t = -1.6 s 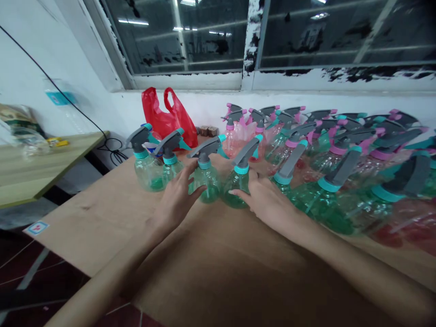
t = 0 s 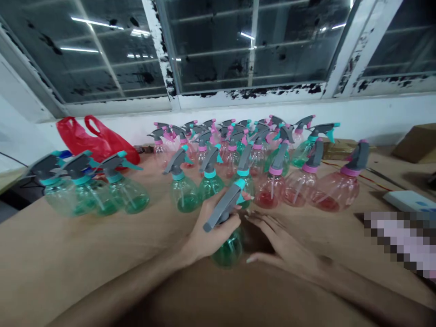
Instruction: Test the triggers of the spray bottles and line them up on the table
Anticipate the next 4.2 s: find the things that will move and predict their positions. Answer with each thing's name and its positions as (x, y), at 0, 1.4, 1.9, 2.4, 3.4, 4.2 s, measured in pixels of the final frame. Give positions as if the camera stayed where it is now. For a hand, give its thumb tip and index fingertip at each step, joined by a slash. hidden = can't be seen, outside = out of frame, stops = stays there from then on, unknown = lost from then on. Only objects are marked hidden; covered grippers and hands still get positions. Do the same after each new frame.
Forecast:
green spray bottle with grey and teal trigger: (227, 227) (229, 214) (228, 214) (229, 213) (228, 213) (224, 210)
left hand: (234, 214)/(249, 197) (238, 205)/(248, 192) (237, 205)/(244, 197) (239, 205)/(241, 203) (238, 206)/(248, 190) (233, 200)/(240, 197)

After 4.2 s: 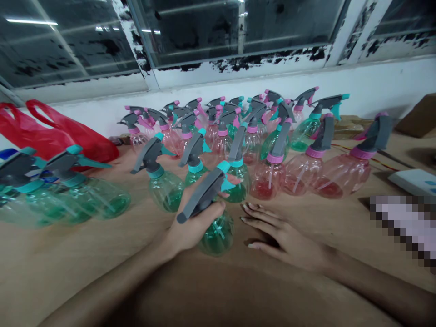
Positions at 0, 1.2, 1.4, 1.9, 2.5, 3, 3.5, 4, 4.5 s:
left hand: (223, 201)/(233, 195) (226, 203)/(229, 195) (226, 202)/(230, 198) (224, 203)/(227, 200) stops

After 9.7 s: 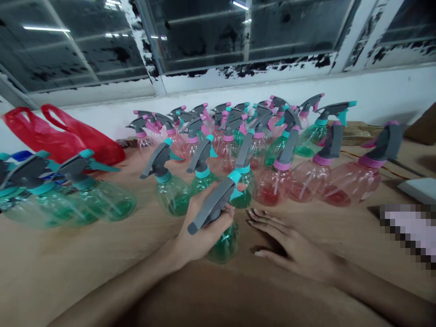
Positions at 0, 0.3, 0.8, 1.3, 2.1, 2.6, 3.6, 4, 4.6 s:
green spray bottle with grey and teal trigger: (221, 222) (220, 222) (221, 222) (221, 222) (220, 222) (220, 222) (178, 244) (129, 214) (133, 195)
left hand: (229, 212)/(231, 207) (228, 213)/(235, 208) (229, 213)/(237, 204) (230, 212)/(241, 197) (231, 207)/(238, 193) (241, 219)/(232, 188) (180, 271)/(176, 229) (132, 231)/(120, 215) (142, 207)/(130, 194)
right hand: (261, 254)/(249, 220) (261, 254)/(249, 221) (261, 255)/(249, 221) (261, 255)/(248, 222) (261, 255)/(248, 221) (260, 254)/(248, 221) (227, 241)/(224, 223) (175, 218)/(181, 189) (163, 204)/(174, 177)

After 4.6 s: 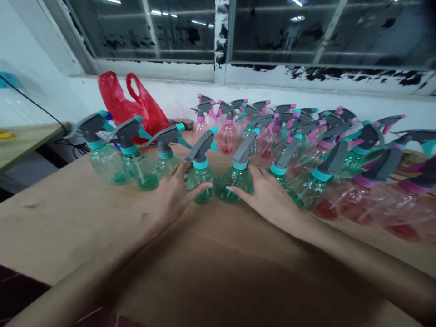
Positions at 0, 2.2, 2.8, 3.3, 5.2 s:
green spray bottle with grey and teal trigger: (201, 170) (201, 159) stops
green spray bottle with grey and teal trigger: (239, 170) (237, 176) (282, 249) (355, 252) (335, 228)
right hand: (232, 185)/(241, 162) (228, 190)/(239, 167) (268, 282)/(268, 235) (327, 304)/(317, 225) (334, 275)/(318, 230)

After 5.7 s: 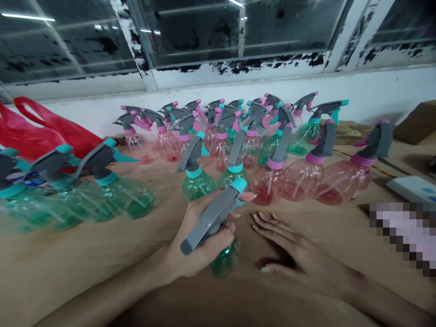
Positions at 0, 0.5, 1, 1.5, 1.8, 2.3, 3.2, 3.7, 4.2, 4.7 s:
left hand: (231, 229)/(251, 203) (230, 227)/(241, 218) (230, 225)/(240, 222) (228, 228)/(243, 218) (229, 225)/(235, 225) (229, 226)/(234, 223) (229, 226)/(233, 225) (229, 226)/(239, 222) unknown

